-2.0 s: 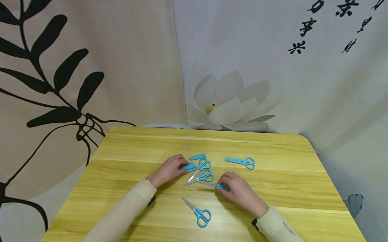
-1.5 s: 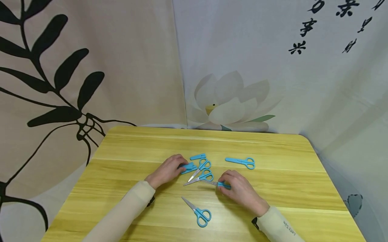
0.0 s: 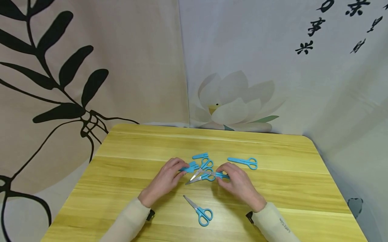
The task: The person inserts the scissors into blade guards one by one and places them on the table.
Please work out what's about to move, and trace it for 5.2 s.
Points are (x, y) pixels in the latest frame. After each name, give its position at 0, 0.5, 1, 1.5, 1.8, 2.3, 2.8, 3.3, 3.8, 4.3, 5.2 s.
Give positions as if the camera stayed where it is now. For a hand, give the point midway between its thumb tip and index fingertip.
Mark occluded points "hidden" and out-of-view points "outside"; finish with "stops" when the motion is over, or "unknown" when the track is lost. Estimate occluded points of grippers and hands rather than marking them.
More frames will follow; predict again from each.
blue blade guard: (187, 170) (188, 173) (189, 174) (193, 173) (195, 174) (199, 174) (200, 174) stops
left hand: (184, 170) (185, 174) (186, 175) (190, 174) (193, 175) (196, 174) (198, 174) stops

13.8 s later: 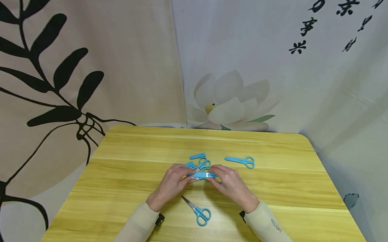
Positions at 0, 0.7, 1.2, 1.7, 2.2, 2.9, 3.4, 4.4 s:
blue-handled scissors: (209, 175) (211, 175) (211, 176) (210, 176) (211, 175) (215, 176) (234, 171) (244, 174)
blue blade guard: (198, 175) (201, 175) (203, 176) (202, 176) (202, 174) (204, 175) (223, 170) (234, 173)
left hand: (192, 176) (197, 176) (198, 176) (197, 176) (199, 176) (198, 177) (187, 172) (179, 170)
right hand: (204, 176) (206, 176) (205, 177) (204, 176) (205, 175) (212, 178) (230, 174) (240, 176)

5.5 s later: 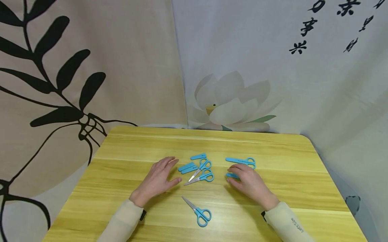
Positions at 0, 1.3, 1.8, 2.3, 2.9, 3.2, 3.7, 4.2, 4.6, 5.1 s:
blue-handled scissors: (238, 177) (249, 177) stops
blue-handled scissors: (202, 178) (202, 179) (204, 179) (212, 177) (220, 178) (222, 180) (224, 180) stops
right hand: (224, 176) (197, 179) (200, 180) (207, 179) (216, 179) (218, 180) (220, 181) stops

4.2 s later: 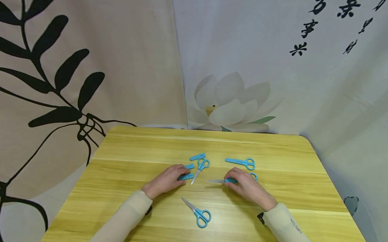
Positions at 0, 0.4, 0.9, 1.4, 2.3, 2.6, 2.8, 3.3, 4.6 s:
blue-handled scissors: (226, 181) (226, 182) (225, 180) (224, 181) (219, 178) (218, 179) (217, 179) (218, 179) (214, 178)
blue blade guard: (187, 177) (188, 178) (187, 177) (187, 175) (192, 176) (193, 176) (193, 176) (195, 176) (200, 177)
left hand: (185, 177) (185, 178) (184, 177) (184, 176) (188, 175) (189, 176) (189, 176) (191, 177) (195, 176)
right hand: (221, 182) (221, 183) (222, 182) (220, 181) (216, 180) (216, 180) (216, 180) (215, 180) (210, 179)

